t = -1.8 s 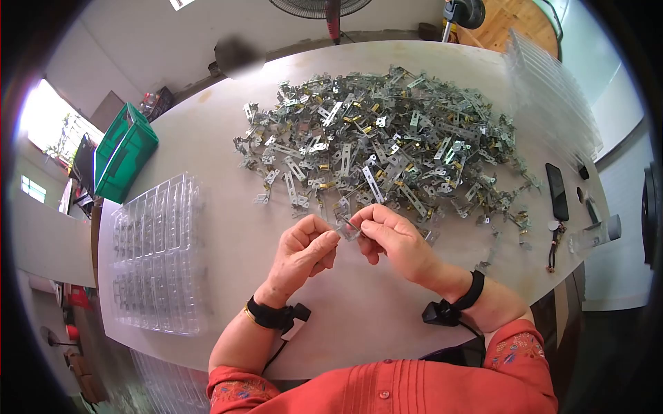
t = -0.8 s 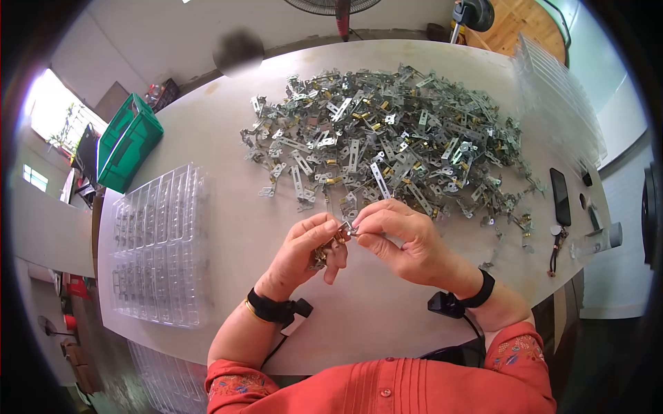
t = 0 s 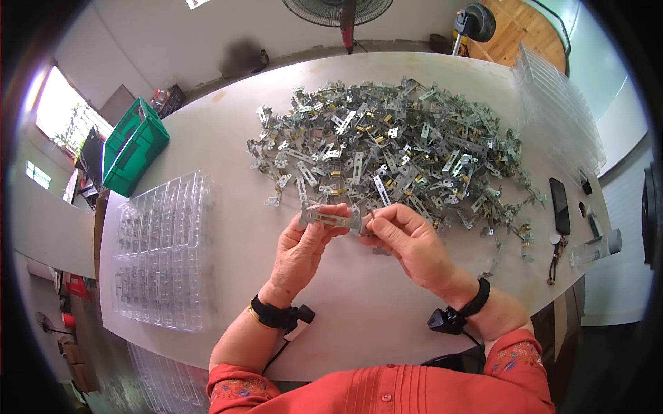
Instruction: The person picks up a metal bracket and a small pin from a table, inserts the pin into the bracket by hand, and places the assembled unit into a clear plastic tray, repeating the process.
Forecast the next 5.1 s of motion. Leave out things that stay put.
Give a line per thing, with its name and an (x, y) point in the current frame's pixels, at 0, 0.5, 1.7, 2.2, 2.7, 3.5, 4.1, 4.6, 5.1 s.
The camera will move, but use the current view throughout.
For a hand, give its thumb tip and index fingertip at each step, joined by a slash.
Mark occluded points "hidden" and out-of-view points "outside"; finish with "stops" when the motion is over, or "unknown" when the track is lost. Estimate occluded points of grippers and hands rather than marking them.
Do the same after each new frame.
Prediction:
slotted metal bracket: (331, 218) (336, 247) (341, 243) (326, 248) (326, 251) (351, 240) (352, 244) (337, 254) (338, 244)
small steel pin: (365, 218) (358, 231) (356, 238) (363, 230) (360, 231) (362, 237) (367, 223) (354, 252) (361, 238)
left hand: (314, 222)/(333, 204) (331, 227)/(340, 236) (355, 243)/(351, 249) (325, 220)/(337, 238) (328, 222)/(338, 240) (349, 241)/(347, 251) (352, 244)/(349, 253) (338, 231)/(344, 248) (327, 222)/(353, 247)
right hand: (381, 218)/(372, 219) (370, 236)/(367, 239) (367, 241)/(365, 241) (373, 230)/(371, 237) (367, 236)/(368, 241) (370, 230)/(363, 236) (376, 226)/(374, 223) (364, 254)/(364, 249) (369, 245)/(369, 240)

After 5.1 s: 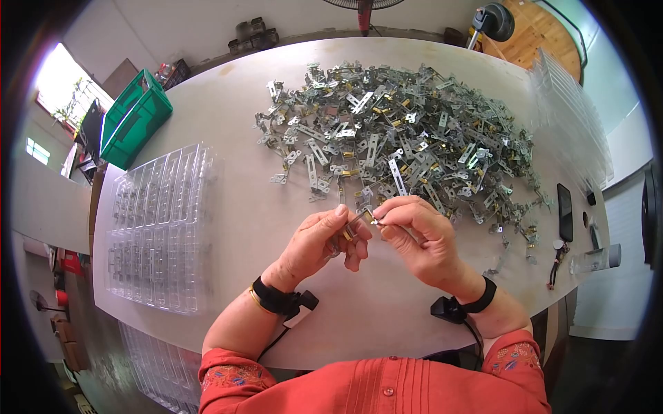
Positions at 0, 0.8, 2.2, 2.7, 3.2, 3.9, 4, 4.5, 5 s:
slotted metal bracket: (351, 228) (359, 203) (360, 221) (372, 226) (361, 218) (338, 183) (338, 183) (329, 162) (177, 150)
small steel pin: (377, 224) (381, 213) (378, 223) (393, 207) (392, 201) (343, 301) (345, 302) (340, 308) (342, 310)
left hand: (340, 203)/(366, 233) (353, 219)/(358, 214) (357, 221)/(352, 213) (364, 238)/(368, 232) (368, 230)/(358, 214) (340, 200)/(336, 192) (339, 199)/(335, 191) (328, 180)/(325, 173) (176, 159)/(174, 162)
right hand: (384, 231)/(385, 226) (390, 221)/(391, 217) (387, 221)/(385, 223) (399, 215)/(392, 209) (399, 207)/(393, 205) (349, 292)/(350, 298) (349, 296)/(349, 302) (349, 306)/(347, 310) (350, 310)/(346, 309)

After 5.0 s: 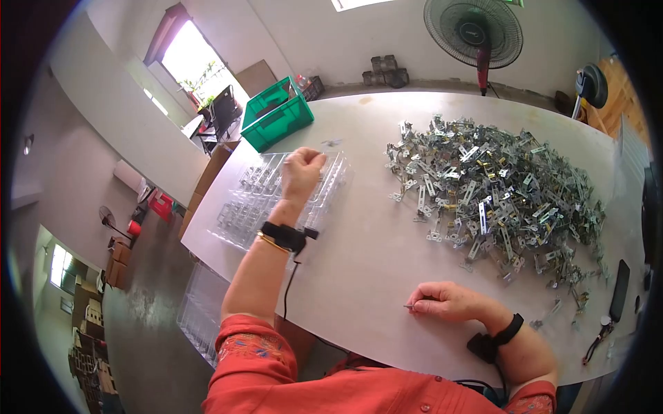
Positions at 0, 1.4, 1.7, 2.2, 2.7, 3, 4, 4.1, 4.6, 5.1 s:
small steel pin: (408, 306) (409, 304) (409, 305) (409, 305) (408, 312) (404, 337) (402, 344) (402, 343) (400, 340) (392, 332)
left hand: (325, 155)/(320, 157) (273, 175)/(272, 175) (250, 176)/(254, 175) (268, 168)/(266, 167) (438, 214)/(440, 200) (481, 251)/(484, 242) (427, 203)/(427, 199) (419, 199)/(420, 194) (422, 202)/(418, 193) (425, 202)/(421, 195)
right hand: (415, 307)/(411, 308) (417, 305)/(412, 307) (416, 304)/(413, 307) (416, 303)/(413, 306) (418, 311)/(416, 311) (414, 337)/(415, 336) (410, 341)/(413, 341) (411, 341)/(413, 340) (407, 339)/(409, 337) (400, 333)/(400, 332)

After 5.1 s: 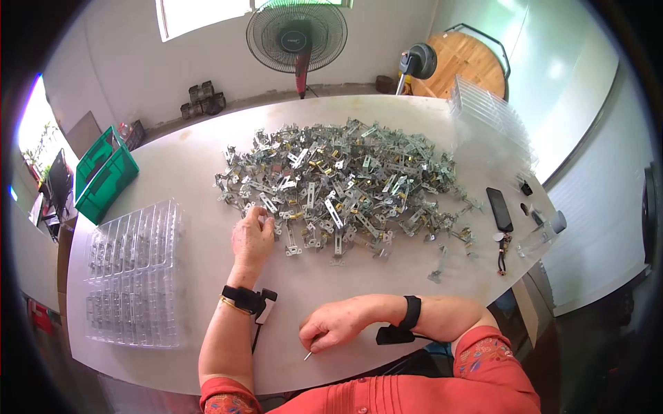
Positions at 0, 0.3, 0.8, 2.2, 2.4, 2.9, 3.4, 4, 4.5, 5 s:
small steel pin: (309, 355) (302, 355) (300, 354) (301, 335) (317, 287) (470, 183) (489, 163) (469, 168) (453, 173) (454, 175)
left hand: (270, 220)/(265, 215) (269, 219)/(258, 215) (260, 220)/(248, 217) (253, 214)/(265, 213) (251, 215)/(263, 214) (250, 214)/(261, 216) (254, 214)/(263, 219) stops
right hand: (317, 352)/(316, 351) (312, 353)/(310, 350) (307, 354)/(308, 352) (308, 333)/(309, 337) (323, 289)/(315, 294) (479, 183)/(465, 178) (477, 164)/(469, 181) (465, 172)/(455, 190) (445, 171)/(439, 180) (443, 176)/(437, 178)

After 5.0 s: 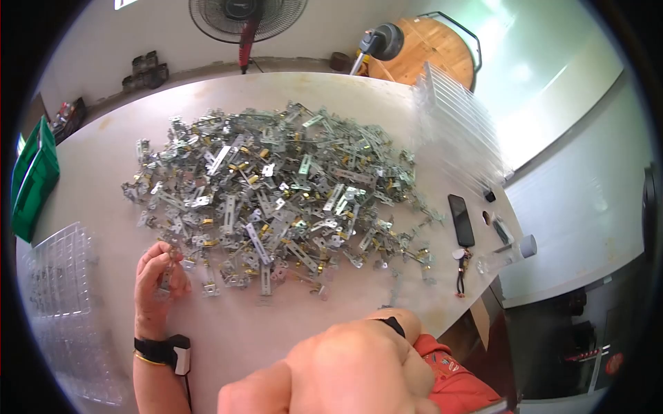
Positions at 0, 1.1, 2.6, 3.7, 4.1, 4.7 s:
small steel pin: (491, 408) (192, 264) (199, 269) (201, 259) (202, 260) (210, 260)
slotted metal bracket: (169, 272) (175, 275) (191, 277) (174, 278) (174, 278) (182, 283)
left hand: (164, 252)/(173, 256) (170, 253)/(178, 259) (195, 268)/(199, 274) (168, 254)/(179, 262) (170, 255)/(179, 264) (179, 262)/(184, 269)
right hand: (462, 363)/outside (201, 268)/(202, 274) (202, 268)/(209, 270) (208, 263)/(209, 264) (208, 264)/(211, 266) (216, 259)/(211, 259)

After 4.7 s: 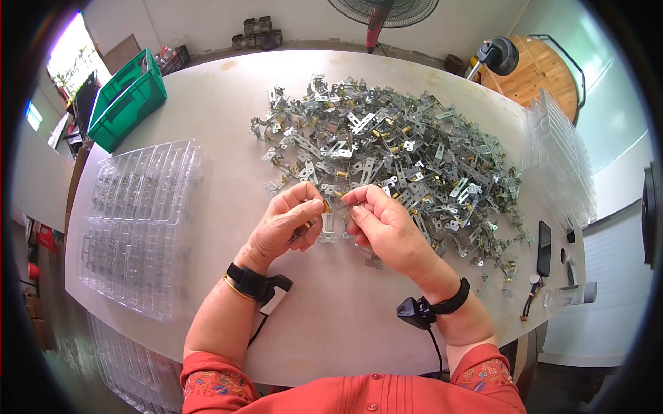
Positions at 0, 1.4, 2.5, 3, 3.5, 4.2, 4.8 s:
small steel pin: (347, 206) (356, 189) (342, 203) (336, 207) (336, 211) (362, 184) (341, 204)
slotted metal bracket: (311, 219) (327, 197) (315, 220) (312, 222) (317, 227) (313, 223) (307, 219)
left hand: (318, 198)/(317, 207) (306, 195)/(328, 199) (305, 189)/(319, 205) (313, 192)/(322, 213) (329, 206)/(331, 224) (315, 195)/(325, 215) (305, 188)/(318, 209)
right hand: (354, 207)/(346, 205) (363, 198)/(364, 198) (350, 209)/(350, 214) (346, 213)/(348, 215) (343, 218)/(347, 210) (363, 198)/(364, 202) (349, 211)/(351, 214)

